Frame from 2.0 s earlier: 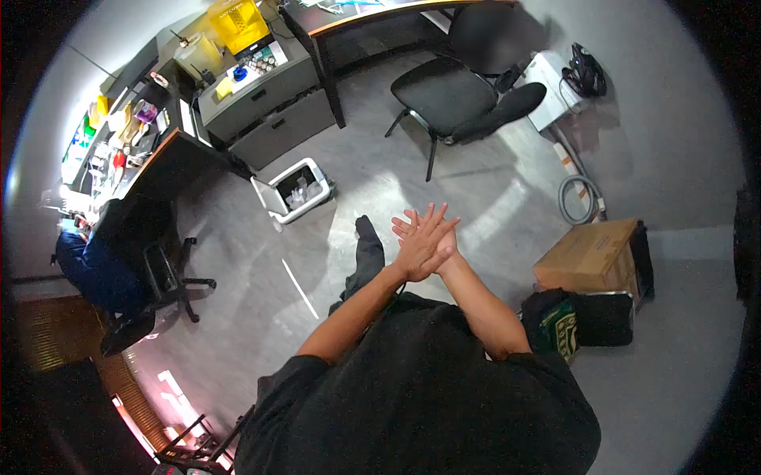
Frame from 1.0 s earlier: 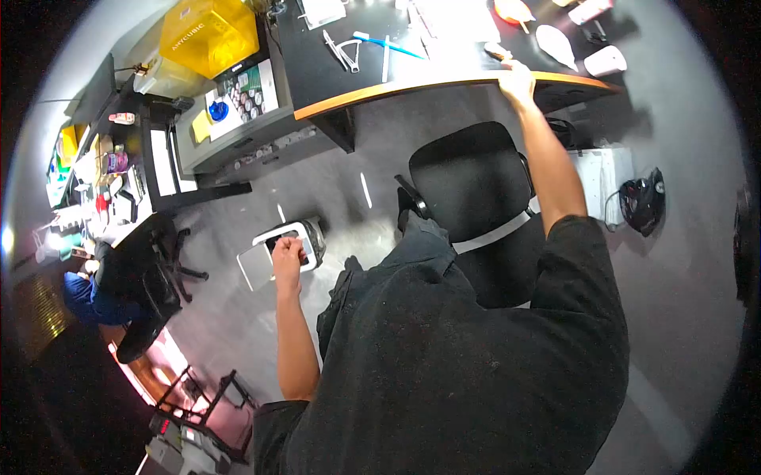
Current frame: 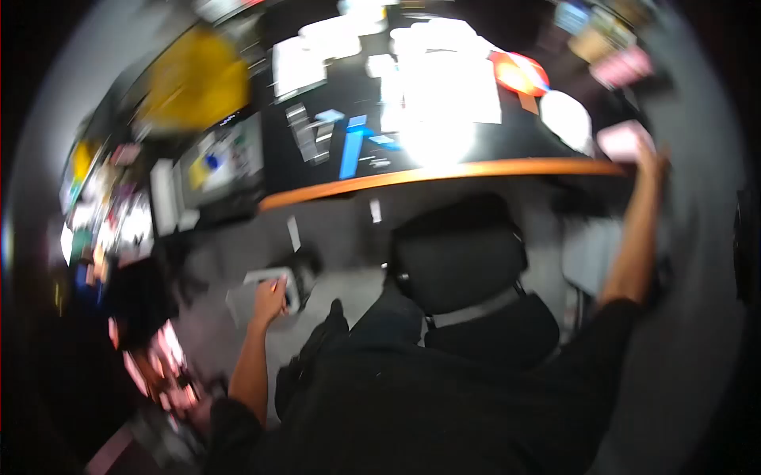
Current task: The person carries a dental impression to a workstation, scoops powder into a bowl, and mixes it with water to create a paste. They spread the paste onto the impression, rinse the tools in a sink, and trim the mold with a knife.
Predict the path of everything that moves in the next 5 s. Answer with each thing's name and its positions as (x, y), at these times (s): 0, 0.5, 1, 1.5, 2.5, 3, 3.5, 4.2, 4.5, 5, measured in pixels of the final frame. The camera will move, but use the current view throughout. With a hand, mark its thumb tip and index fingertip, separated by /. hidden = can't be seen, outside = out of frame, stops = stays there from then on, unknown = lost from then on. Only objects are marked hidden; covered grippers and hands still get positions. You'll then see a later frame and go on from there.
pink tumbler: (623, 140) (613, 164) (271, 366) (247, 449) outside outside outside outside outside outside
left hand: (284, 275)/(283, 295) (261, 369)/(271, 378) (300, 415)/(310, 415) (356, 455)/(357, 450) (344, 466)/(345, 464) outside outside outside outside outside
right hand: (639, 132)/(661, 145) (618, 158)/(639, 155) (273, 373)/(253, 352) (251, 458)/(236, 455) outside outside outside outside outside outside

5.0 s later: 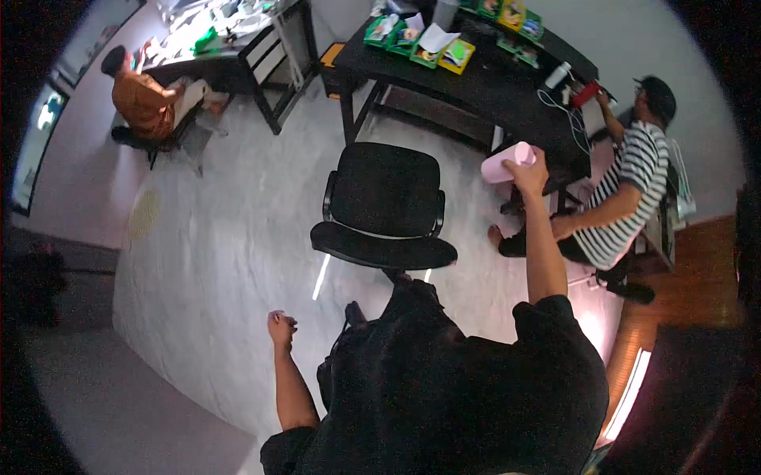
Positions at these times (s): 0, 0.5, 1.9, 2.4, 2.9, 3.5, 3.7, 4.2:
orange and purple dental impression tray: hidden hidden (294, 376) (178, 369) (115, 335) (88, 322) (74, 304) (61, 277)
pink tumbler: (508, 164) (521, 98) (512, 102) (512, 102) hidden hidden hidden hidden
left hand: (283, 315)/(284, 316) (347, 414)/(347, 416) (277, 375)/(276, 373) (167, 378)/(168, 367) (111, 340)/(111, 339) (90, 325)/(90, 322) (71, 317)/(72, 316) (62, 305)/(65, 307)
right hand: (505, 164)/(532, 147) (515, 89)/(536, 82) (350, 193)/(349, 189) (186, 365)/(190, 367) (117, 323)/(119, 328) (85, 315)/(85, 316) (75, 301)/(77, 302) (61, 271)/(63, 272)

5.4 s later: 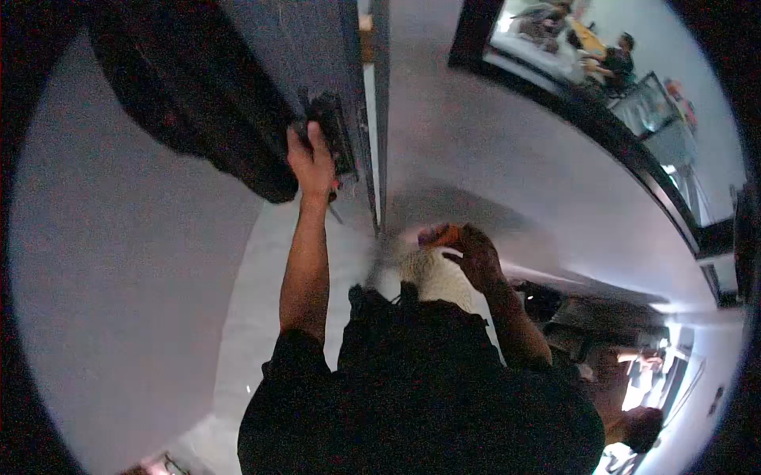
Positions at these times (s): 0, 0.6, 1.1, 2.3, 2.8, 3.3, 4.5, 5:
orange and purple dental impression tray: (439, 236) (371, 233) (283, 191) (222, 118) (273, 82) (286, 56) outside outside
dark gray door: (274, 83) (164, 227) (164, 372) (235, 394) (263, 335) (266, 297) hidden hidden
left hand: (314, 126)/(304, 127) (199, 306)/(196, 287) (185, 378)/(174, 361) (207, 364)/(222, 388) (247, 229)/(273, 249) (252, 158)/(280, 180) outside outside
right hand: (447, 245)/(446, 239) (393, 218)/(384, 223) (298, 171)/(296, 176) (221, 108)/(221, 113) (277, 75)/(275, 76) (286, 47)/(288, 48) outside outside

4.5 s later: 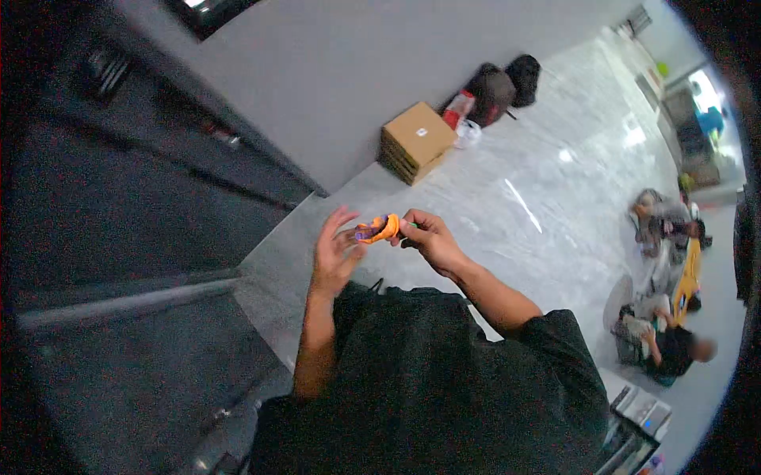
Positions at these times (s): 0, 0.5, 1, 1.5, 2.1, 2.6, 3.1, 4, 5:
orange and purple dental impression tray: (378, 229) (558, 109) (613, 78) (629, 58) (646, 57) (649, 50) (663, 61) (671, 61) (670, 61)
left hand: (359, 247)/(344, 218) (560, 116)/(556, 104) (613, 81)/(611, 75) (633, 58)/(630, 55) (647, 57)/(646, 57) (649, 50)/(648, 50) (663, 61)/(662, 61) (672, 60)/(672, 62) (669, 59)/(670, 61)
right hand: (405, 225)/(402, 235) (582, 134)/(573, 135) (619, 107)/(615, 106) (635, 65)/(633, 65) (652, 64)/(651, 64) unknown

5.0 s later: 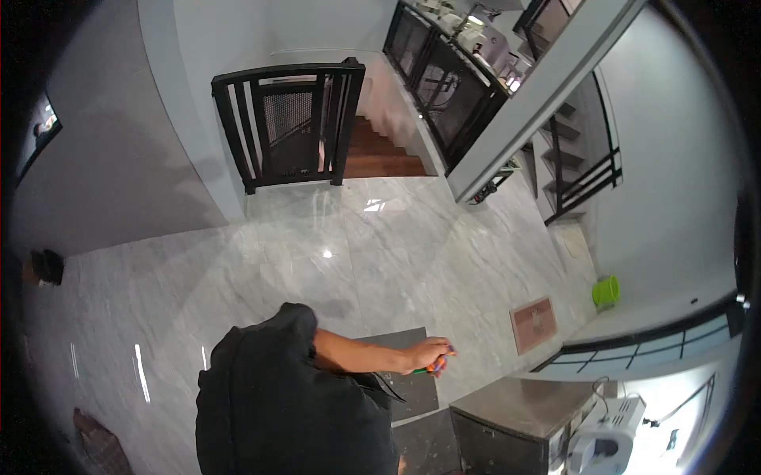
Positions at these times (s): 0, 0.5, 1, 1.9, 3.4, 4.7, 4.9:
orange and purple dental impression tray: (439, 362) (518, 337) (566, 334) (579, 347) (584, 363) (593, 364) (592, 365)
left hand: (449, 348)/(454, 357) (527, 328)/(528, 328) (574, 334)/(571, 324) (586, 346)/(586, 336) (585, 366)/(590, 359) (596, 369)/(606, 354) (594, 371)/(605, 355)
right hand: (401, 441)/(396, 444) (462, 407)/(459, 409) (559, 348)/(556, 344) (572, 359)/(570, 357) (582, 373)/(579, 372) stops

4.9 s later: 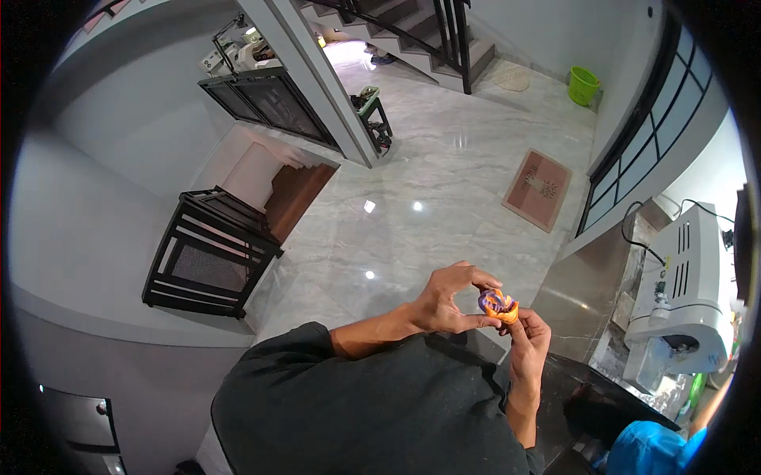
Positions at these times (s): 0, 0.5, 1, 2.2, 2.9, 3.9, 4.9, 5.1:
left hand: (493, 324)/(497, 287) (497, 333)/(509, 299) (493, 338)/(504, 309) (491, 314)/(491, 279) (491, 308)/(496, 279) (492, 321)/(500, 289) (491, 316)/(488, 290) (490, 314)/(488, 286)
right hand: (511, 316)/(506, 312) (513, 317)/(508, 314) (503, 319)/(499, 313) (510, 312)/(505, 310) (515, 310)/(508, 307) (514, 318)/(511, 313) (508, 313)/(508, 297) (505, 313)/(510, 292)

